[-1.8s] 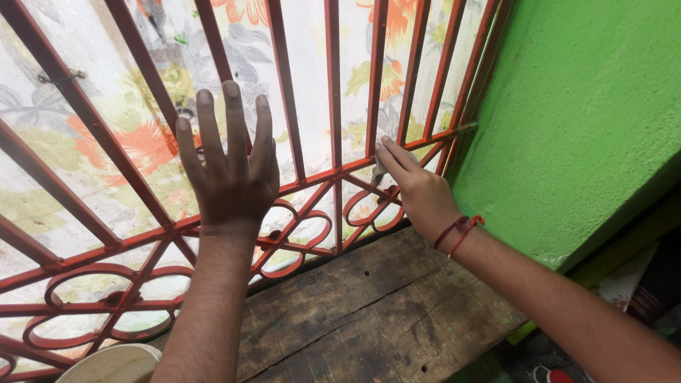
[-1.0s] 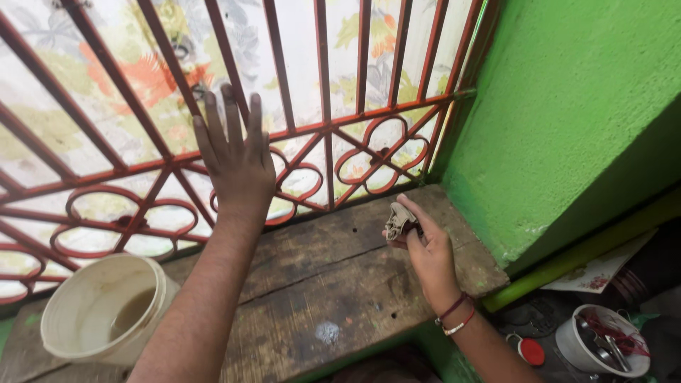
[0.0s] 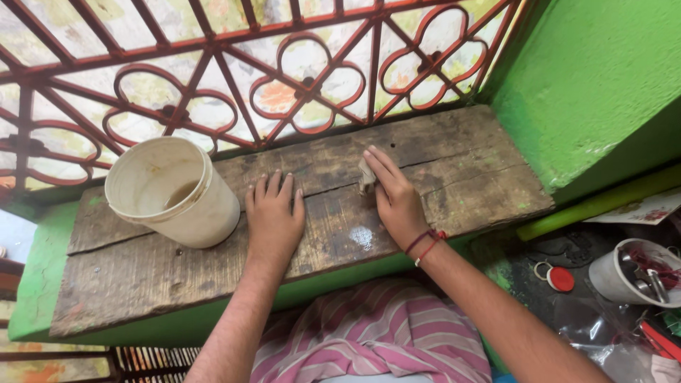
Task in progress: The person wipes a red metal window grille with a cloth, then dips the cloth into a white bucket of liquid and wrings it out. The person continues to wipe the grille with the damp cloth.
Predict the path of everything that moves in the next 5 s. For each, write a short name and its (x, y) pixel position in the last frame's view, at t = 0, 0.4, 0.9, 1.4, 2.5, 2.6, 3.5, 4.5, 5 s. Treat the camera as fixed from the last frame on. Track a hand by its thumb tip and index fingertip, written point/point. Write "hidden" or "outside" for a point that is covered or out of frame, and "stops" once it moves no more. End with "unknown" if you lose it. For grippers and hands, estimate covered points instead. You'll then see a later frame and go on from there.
grey-brown cloth: (366, 176) (360, 179) (368, 178) (373, 175) (386, 166) (389, 165) (382, 155) hidden hidden
white plastic bucket: (173, 193) (173, 193) (173, 193) (173, 193) (297, 174) (308, 172) stops
left hand: (299, 194)/(290, 176) (299, 196)/(288, 178) (294, 208)/(285, 188) (167, 256)/(115, 231) (269, 242)/(266, 197) (277, 236)/(274, 193) (265, 202)/(254, 176) stops
right hand: (381, 184)/(366, 153) (373, 184)/(358, 157) (372, 191)/(353, 167) (375, 189)/(357, 165) (388, 180)/(373, 150) (392, 179)/(377, 147) (390, 165)/(367, 137) (332, 184)/(332, 170) (312, 187)/(319, 186)

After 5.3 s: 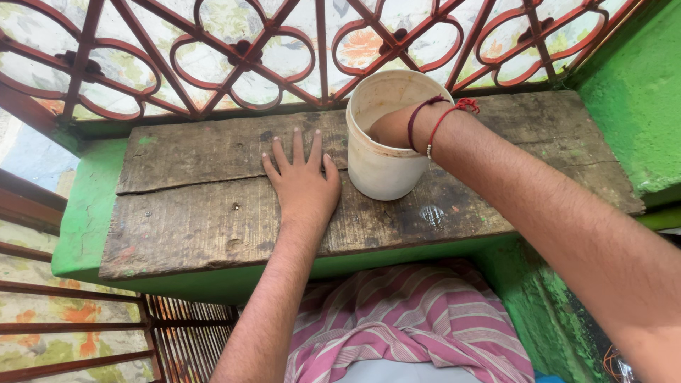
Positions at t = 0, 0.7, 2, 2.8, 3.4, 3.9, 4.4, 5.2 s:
grey-brown cloth: hidden hidden hidden hidden hidden (397, 119) (418, 103) (426, 104)
left hand: (325, 161)/(314, 133) (326, 163)/(315, 134) (323, 161)/(313, 133) (324, 162)/(312, 135) (324, 162)/(313, 134) (324, 162)/(313, 135) (324, 152)/(326, 124) (402, 121)/(406, 92)
right hand: (376, 152)/(377, 152) (378, 155)/(372, 156) (383, 142)/(374, 144) (384, 159)/(377, 156) (384, 150)/(378, 150) (418, 120)/(391, 113) (439, 101)/(415, 91) (474, 91)/(441, 89)

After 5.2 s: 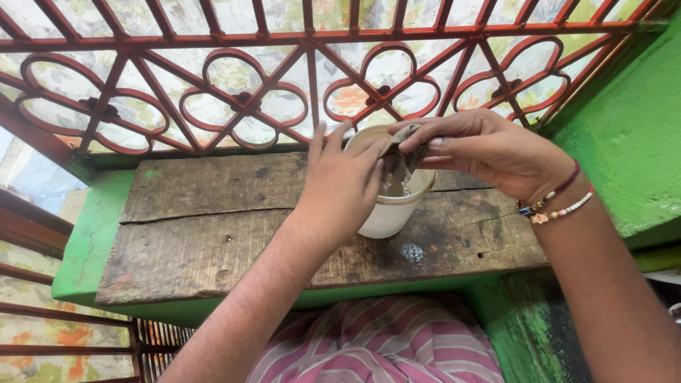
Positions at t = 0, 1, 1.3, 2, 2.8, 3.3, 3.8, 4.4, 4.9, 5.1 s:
grey-brown cloth: (399, 152) (393, 151) (389, 136) (399, 139) (407, 135) (418, 125) (423, 127) (415, 139) (423, 125) (427, 127)
left hand: (379, 165)/(384, 138) (380, 138)/(385, 140) (374, 130)/(380, 129) (361, 149)/(358, 127) (378, 170)/(374, 113) (378, 163)/(388, 88) (382, 152)/(394, 103) (354, 104)/(362, 88) (372, 162)/(394, 97) (372, 163)/(398, 96)
right hand: (437, 145)/(410, 141) (383, 165)/(379, 123) (387, 150)/(377, 120) (435, 117)/(412, 111) (443, 114)/(427, 113) (456, 103)/(443, 104) (458, 105)/(445, 106) (448, 114)/(428, 114) (459, 103)/(441, 105) (459, 105)/(441, 106)

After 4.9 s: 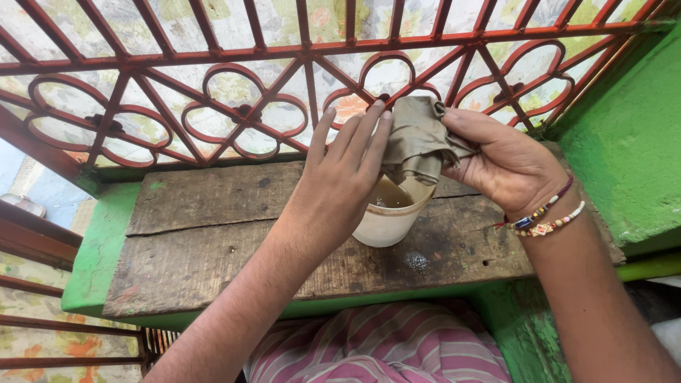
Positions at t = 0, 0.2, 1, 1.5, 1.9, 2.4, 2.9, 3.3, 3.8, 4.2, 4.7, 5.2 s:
grey-brown cloth: (418, 138) (422, 140) (423, 142) (410, 151) (410, 148) (414, 148) (427, 139) (427, 140) (421, 141) (421, 146) (407, 141) (395, 147)
left hand: (367, 177)/(385, 113) (366, 178)/(389, 112) (393, 161)/(386, 118) (367, 124)/(381, 137) (355, 142)/(343, 113) (368, 169)/(348, 119) (357, 186)/(387, 125) (386, 198)/(394, 131) (357, 169)/(386, 139) (344, 186)/(364, 108) (338, 158)/(370, 110) (349, 152)/(383, 113)
right hand: (455, 113)/(437, 115) (455, 115)/(437, 117) (460, 115)/(441, 116) (453, 123)/(429, 120) (451, 130)/(430, 125) (456, 126)/(436, 121) (462, 118)/(439, 109) (467, 114)/(445, 113) (467, 114)/(450, 114) (461, 118)/(432, 113) (450, 117)/(425, 114) (441, 142)/(414, 118)

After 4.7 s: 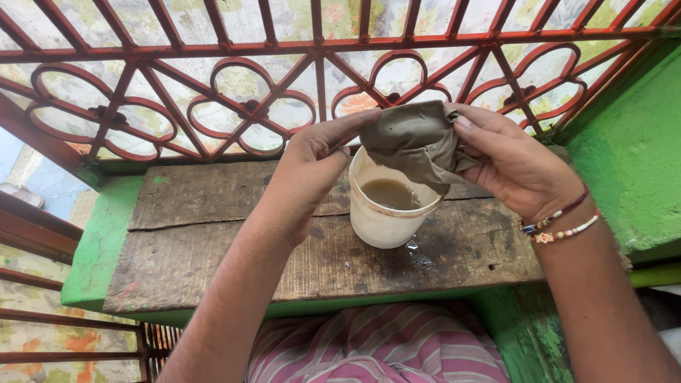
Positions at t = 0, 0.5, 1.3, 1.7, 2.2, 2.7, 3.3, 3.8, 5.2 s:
grey-brown cloth: (417, 144) (406, 149) (401, 166) (430, 132) (424, 146) (412, 153) (430, 140) (446, 144) (403, 155)
left hand: (349, 159)/(381, 112) (361, 152)/(396, 114) (380, 144)/(406, 111) (405, 190)/(425, 124) (379, 168)/(393, 133) (379, 158)/(391, 131) (454, 207)/(439, 129) (425, 227)/(427, 168) (392, 179)/(394, 141)
right hand: (461, 120)/(435, 117) (452, 145)/(425, 121) (426, 157)/(400, 149) (461, 118)/(431, 103) (467, 134)/(436, 114) (450, 137)/(421, 130) (452, 135)/(424, 128) (460, 132)/(443, 109) (416, 179)/(405, 126)

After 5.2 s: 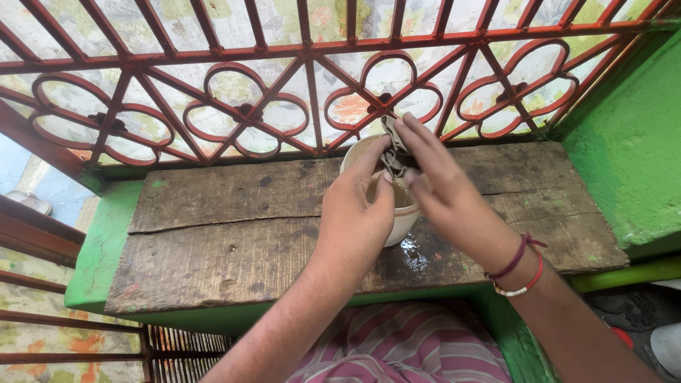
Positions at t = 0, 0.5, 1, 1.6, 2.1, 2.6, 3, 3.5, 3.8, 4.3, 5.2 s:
grey-brown cloth: (396, 151) (409, 140) (401, 143) (408, 138) (400, 143) (419, 150) (424, 165) (420, 142) (418, 129) (410, 126) (404, 132)
left hand: (385, 175)/(387, 137) (401, 150)/(366, 100) (386, 139)/(391, 147) (386, 145)/(392, 148) (406, 166)/(383, 145) (408, 151)/(391, 111) (470, 169)/(469, 90) (408, 128)/(437, 70) (391, 124)/(407, 71) (378, 116)/(384, 74) (376, 121)/(393, 96)
right hand: (409, 175)/(397, 123) (424, 146)/(397, 136) (405, 155)/(394, 121) (400, 137)/(371, 111) (380, 131)/(355, 119) (407, 117)/(372, 108) (409, 128)/(368, 121) (398, 110)/(343, 132) (390, 116)/(349, 145) (391, 113)/(364, 131) (387, 117)/(372, 128)

